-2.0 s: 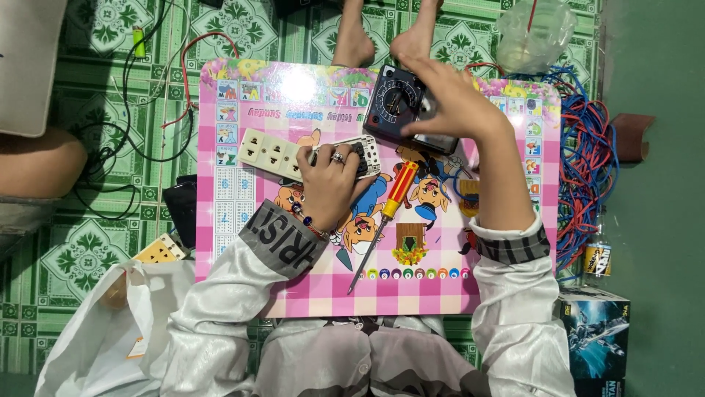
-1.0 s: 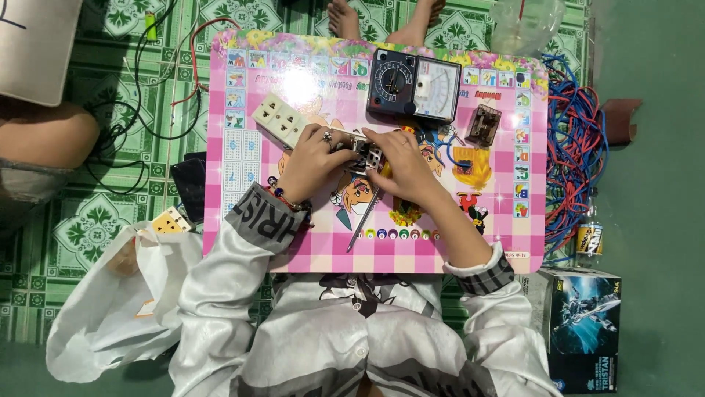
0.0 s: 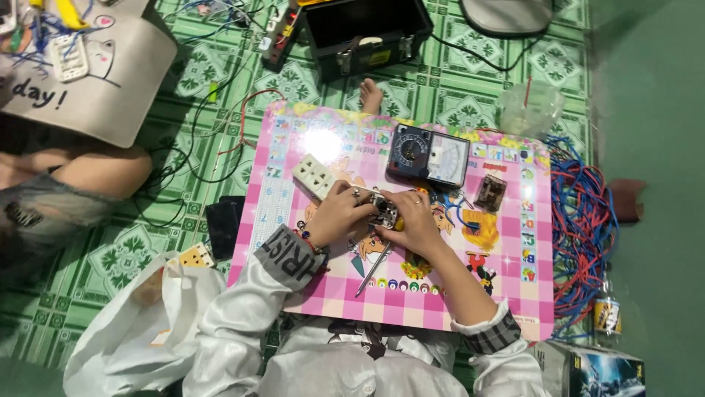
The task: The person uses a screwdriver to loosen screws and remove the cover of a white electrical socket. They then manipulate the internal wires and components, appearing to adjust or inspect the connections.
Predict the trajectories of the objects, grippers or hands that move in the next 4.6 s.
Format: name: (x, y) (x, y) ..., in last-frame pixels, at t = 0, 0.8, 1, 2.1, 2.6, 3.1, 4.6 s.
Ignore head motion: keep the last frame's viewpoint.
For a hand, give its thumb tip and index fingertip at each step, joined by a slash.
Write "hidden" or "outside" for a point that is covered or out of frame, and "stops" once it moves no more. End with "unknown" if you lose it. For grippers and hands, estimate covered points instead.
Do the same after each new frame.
left hand: (375, 215)/(373, 211) (370, 212)/(376, 208) (367, 211)/(376, 208) (379, 217)/(374, 211) (383, 213)/(378, 212) (386, 210)/(388, 206) (371, 198)/(372, 195)
right hand: (377, 231)/(382, 192) (381, 230)/(386, 193) (383, 230)/(390, 192) (383, 230)/(389, 195) (384, 229)/(388, 197) (386, 225)/(392, 192) (387, 220)/(390, 198)

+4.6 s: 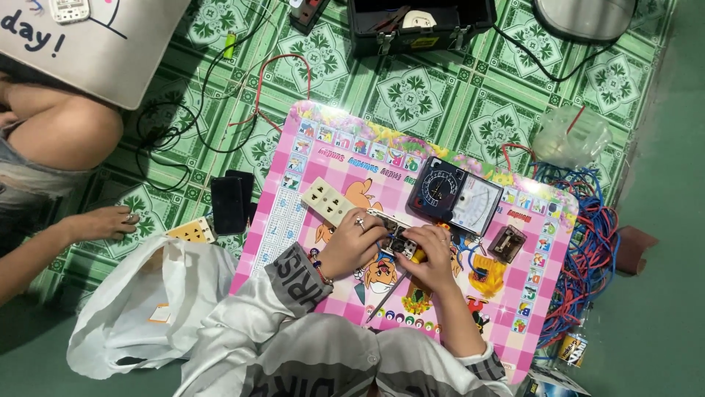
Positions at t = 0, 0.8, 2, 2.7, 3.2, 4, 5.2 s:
white socket and switch plate: (392, 236) (393, 234) (391, 232) (398, 232) (407, 231) (401, 237) (399, 231)
red and yellow screwdriver: (399, 281) (399, 281) (399, 281) (399, 281) (399, 281) (399, 281) (422, 267)
left hand: (385, 237)/(386, 234) (391, 250)/(385, 239) (388, 245)/(383, 241) (402, 244)/(395, 240) (408, 233)/(404, 230) (397, 236)/(397, 227) (389, 240)/(389, 219)
right hand: (395, 253)/(403, 234) (396, 252)/(402, 234) (393, 251)/(400, 234) (396, 252)/(403, 233) (411, 252)/(419, 228) (392, 257)/(411, 226) (416, 256)/(433, 235)

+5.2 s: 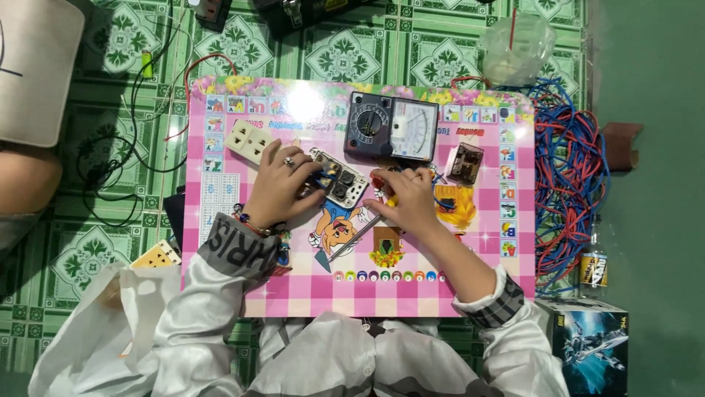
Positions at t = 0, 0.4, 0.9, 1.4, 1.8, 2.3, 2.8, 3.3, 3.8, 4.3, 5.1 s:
red and yellow screwdriver: (380, 214) (381, 213) (380, 212) (382, 219) (380, 221) (389, 209) (389, 209) (389, 209) (389, 209) (356, 233) (345, 232)
left hand: (327, 190)/(320, 167) (331, 193)/(319, 170) (330, 197)/(320, 169) (309, 173)/(304, 162) (302, 164)/(297, 155) (303, 162)/(289, 161) (335, 216)/(331, 172) (330, 206)/(324, 161) (351, 230)/(344, 217) (314, 239)/(329, 227) (290, 170)/(294, 168)
right hand: (366, 202)/(375, 173) (368, 196)/(375, 172) (366, 203)/(370, 178) (373, 195)/(376, 179) (363, 207)/(369, 169) (349, 215)/(352, 178) (439, 169)/(427, 159) (464, 218)/(462, 207) (444, 223)/(452, 221) (445, 176)/(442, 177) (356, 214)/(355, 168)

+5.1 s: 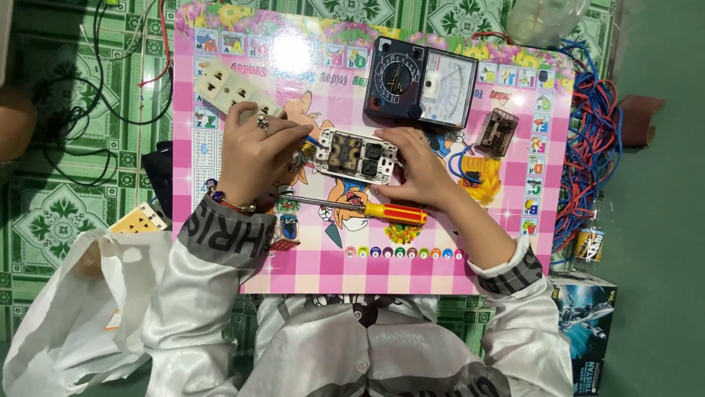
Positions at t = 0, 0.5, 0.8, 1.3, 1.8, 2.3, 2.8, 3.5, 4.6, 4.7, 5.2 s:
cream three-outlet power strip: (236, 94) (248, 102) (259, 118) (256, 116) (251, 117) (222, 139) (224, 146) (235, 168) (254, 175) stops
red and yellow screwdriver: (363, 208) (363, 208) (363, 208) (363, 208) (363, 208) (362, 217) (443, 230) (443, 182) (447, 168) stops
left hand: (303, 134)/(308, 131) (308, 137)/(306, 142) (318, 154)/(319, 158) (328, 164)/(326, 167) (316, 180)/(310, 176) (305, 171)/(300, 167) (305, 171)/(301, 169) (322, 199)/(312, 195) (342, 198)/(331, 194) (342, 199)/(334, 195) (337, 173)/(336, 164)
right hand: (374, 188)/(377, 135) (368, 185)/(395, 132) (362, 184)/(391, 143) (357, 188)/(378, 142) (356, 206)/(377, 144) (368, 222)/(373, 215) (436, 241)/(448, 237) (431, 177)/(457, 164) (359, 194)/(369, 139) stops

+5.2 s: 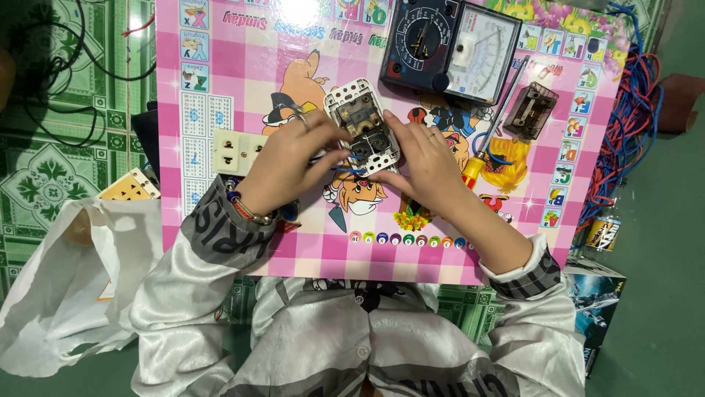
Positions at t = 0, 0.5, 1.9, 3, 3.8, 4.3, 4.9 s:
white socket and switch plate: (362, 127) (364, 121) (372, 113) (368, 112) (364, 117) (364, 119) (359, 131)
cream three-outlet power strip: (249, 153) (241, 154) (228, 158) stops
left hand: (347, 154)/(347, 142) (339, 159)/(341, 155) (332, 145)/(331, 141) (330, 154)/(336, 144) (346, 151)/(351, 147) (348, 147)/(349, 149) (354, 161)/(352, 158)
right hand: (370, 175)/(385, 114) (380, 161)/(387, 118) (418, 126)/(414, 107) (417, 130)/(414, 114) (410, 135)/(407, 117) (411, 138)/(408, 120) (402, 139)/(399, 123)

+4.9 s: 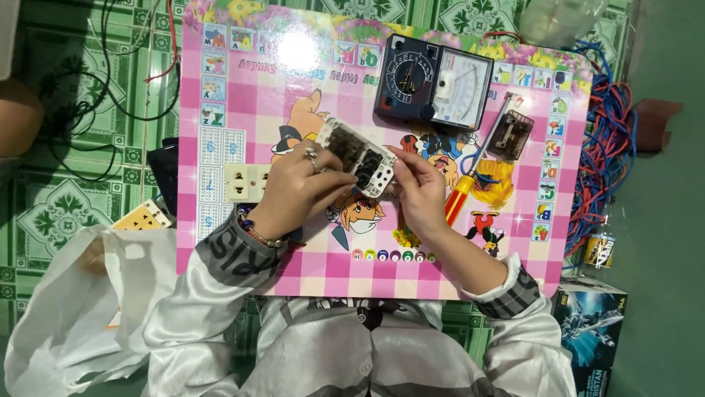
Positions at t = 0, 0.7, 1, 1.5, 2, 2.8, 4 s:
left hand: (353, 182)/(352, 180) (358, 191)/(356, 137) (357, 191)/(357, 134) (355, 185)/(352, 129) (348, 200)/(361, 145) (340, 174)/(341, 169) (344, 186)/(344, 184)
right hand: (396, 163)/(392, 149) (393, 163)/(387, 151) (386, 173)/(384, 148) (391, 176)/(387, 164) (377, 175)/(381, 142) (382, 175)/(392, 140) (384, 174)/(394, 149)

